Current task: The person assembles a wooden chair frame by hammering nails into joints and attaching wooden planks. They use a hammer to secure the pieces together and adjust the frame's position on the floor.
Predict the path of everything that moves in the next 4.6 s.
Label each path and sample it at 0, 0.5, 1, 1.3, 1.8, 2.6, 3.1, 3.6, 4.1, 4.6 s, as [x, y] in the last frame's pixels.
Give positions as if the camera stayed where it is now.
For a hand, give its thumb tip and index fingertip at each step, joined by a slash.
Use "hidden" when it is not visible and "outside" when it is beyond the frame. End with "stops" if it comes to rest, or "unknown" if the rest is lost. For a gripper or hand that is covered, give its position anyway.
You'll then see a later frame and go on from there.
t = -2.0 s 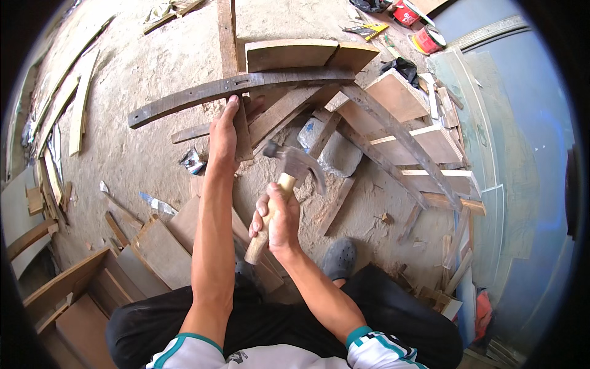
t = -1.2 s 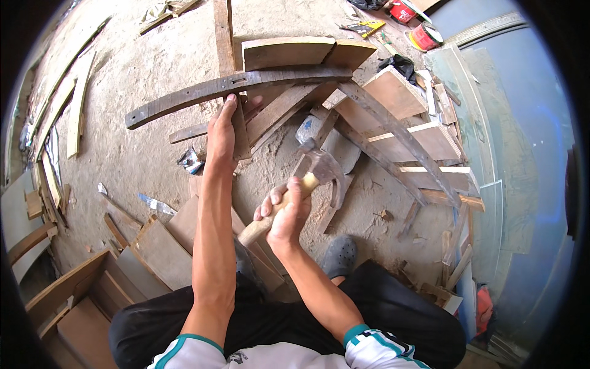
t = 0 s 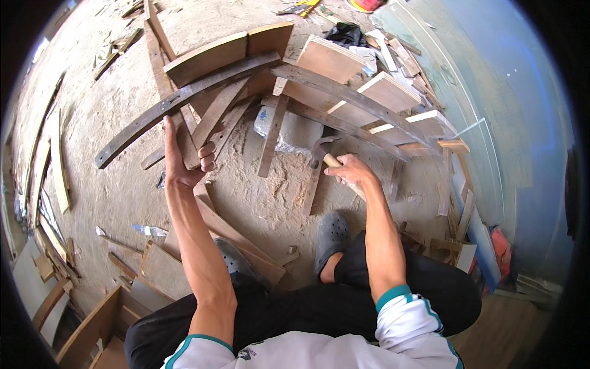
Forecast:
claw hammer with wooden handle: [331, 161] [323, 190] [313, 186] [308, 184] [320, 187] stops
small metal nail: hidden hidden hidden hidden hidden hidden hidden [322, 143] [371, 127] [352, 98]
left hand: [166, 117]/[218, 126] [203, 140]/[196, 140] [218, 155]/[192, 151] [219, 156]/[195, 158] [248, 140]/[221, 125] [306, 194]/[309, 177] [304, 196]/[311, 186] [313, 138]/[309, 138] [362, 127]/[362, 127] [343, 104]/[346, 102]
right hand: [326, 173]/[335, 173] [316, 200]/[324, 199] [303, 194]/[311, 199] [297, 193]/[304, 198] [320, 168]/[322, 173] [337, 156]/[335, 154] [324, 158]/[322, 155] [332, 148]/[325, 140] [383, 129]/[381, 117] [385, 91]/[373, 82]

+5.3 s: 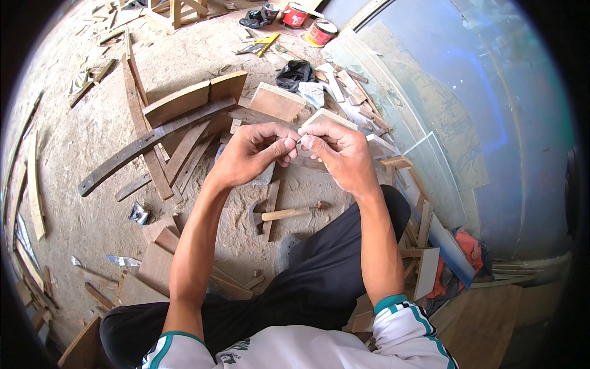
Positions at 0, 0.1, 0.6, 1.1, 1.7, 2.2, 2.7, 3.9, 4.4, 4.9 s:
claw hammer with wooden handle: [276, 215] [276, 215] [276, 215] [276, 215] [259, 220] [240, 221] [253, 223] [260, 223] [274, 169] [254, 151]
left hand: [292, 142]/[298, 145] [294, 141]/[300, 145] [273, 143]/[272, 143] [231, 143]/[226, 142] [224, 160]/[219, 160] [226, 145]/[221, 144] [232, 148]/[231, 144] [236, 146]/[235, 142] [238, 147]/[238, 141] [241, 149]/[239, 141]
right hand: [309, 139]/[304, 134] [313, 136]/[306, 135] [297, 145]/[294, 144] [285, 193]/[288, 190] [262, 232]/[265, 222] [244, 231]/[242, 228] [257, 231]/[258, 229] [256, 230]/[265, 228] [269, 178]/[276, 171] [251, 157]/[254, 156]

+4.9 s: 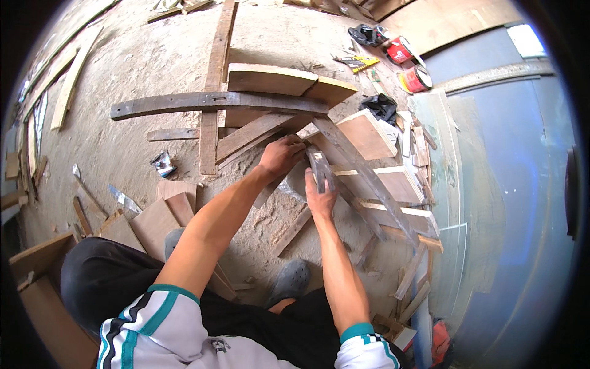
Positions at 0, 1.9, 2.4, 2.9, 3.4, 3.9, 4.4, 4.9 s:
claw hammer with wooden handle: [319, 170] [331, 176] [321, 174] [324, 163] [331, 164] [327, 164] [330, 163] [322, 172]
left hand: [302, 156]/[304, 147] [288, 174]/[274, 186] [288, 174]/[274, 186] [289, 174]/[274, 185] stops
right hand: [310, 171]/[313, 172] [317, 170]/[319, 173] [315, 171]/[315, 171] [314, 163]/[323, 156] [318, 167]/[326, 156] [317, 165]/[325, 156] [324, 167]/[327, 163] [314, 172]/[318, 172]

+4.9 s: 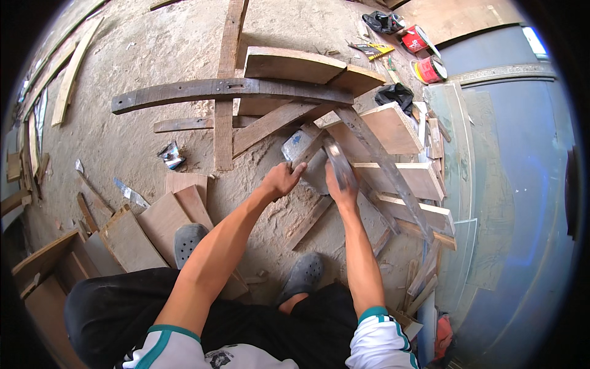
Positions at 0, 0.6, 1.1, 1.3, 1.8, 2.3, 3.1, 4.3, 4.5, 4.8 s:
claw hammer with wooden handle: [339, 164] [349, 150] [346, 149] [345, 150] [354, 163] [347, 161] stops
left hand: [307, 164]/[290, 175] [306, 165]/[289, 177] [306, 165]/[290, 178] [306, 164]/[290, 178] [313, 163]/[294, 148] [323, 144]/[323, 135] [319, 146]/[322, 137] [316, 155]/[303, 143] [308, 170]/[295, 164] [306, 173]/[299, 170]
right hand: [330, 163]/[333, 163] [339, 151]/[344, 145] [333, 156]/[341, 165] [333, 152]/[340, 151] [342, 162]/[346, 160] [337, 162]/[338, 161] [330, 167]/[334, 162] [336, 165]/[338, 164] [333, 161]/[334, 160] [330, 160]/[335, 156]

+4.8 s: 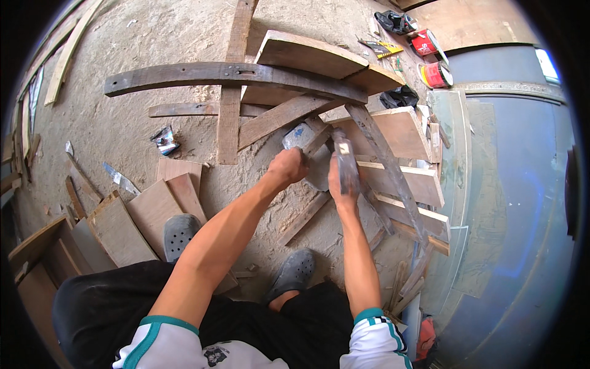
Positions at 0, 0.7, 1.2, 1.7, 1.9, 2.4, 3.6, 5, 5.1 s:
claw hammer with wooden handle: [346, 161] [350, 168] [352, 175] [343, 160] [351, 164] [405, 178] [432, 154] [338, 168] [347, 171]
wooden chair frame: [350, 110] [344, 110] [349, 110] [355, 108] [344, 110] [347, 111] [337, 110] [352, 116] [348, 116]
left hand: [304, 167]/[297, 164] [304, 167]/[295, 164] [304, 167]/[295, 164] [308, 166]/[299, 163] [304, 167]/[293, 164] [306, 167]/[297, 162] [304, 167]/[298, 170] [305, 173]/[294, 177] [300, 173]/[291, 176]
right hand: [332, 157]/[337, 153] [339, 159]/[340, 160] [338, 159]/[338, 160] [334, 165]/[339, 160] [341, 159]/[342, 161] [394, 164]/[400, 164] [409, 144]/[427, 134] [328, 163]/[331, 161] [334, 164]/[335, 163]

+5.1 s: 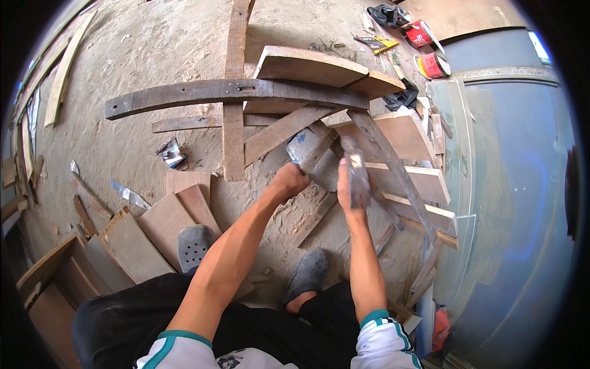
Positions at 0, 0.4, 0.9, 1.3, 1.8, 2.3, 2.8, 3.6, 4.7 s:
claw hammer with wooden handle: [355, 171] [354, 163] [357, 173] [357, 176] [356, 185] [352, 173] [356, 164] [331, 191] [327, 173]
wooden chair frame: [352, 115] [352, 114] [348, 112] [348, 113] [349, 116] [352, 113] [365, 115] [339, 107] [327, 104]
right hand: [342, 165]/[343, 163] [343, 163]/[346, 161] [345, 164]/[347, 163] [345, 165]/[348, 160] [338, 168]/[344, 164] [344, 165]/[349, 166] [343, 162]/[346, 165] [322, 190]/[321, 192] [329, 174]/[337, 173]

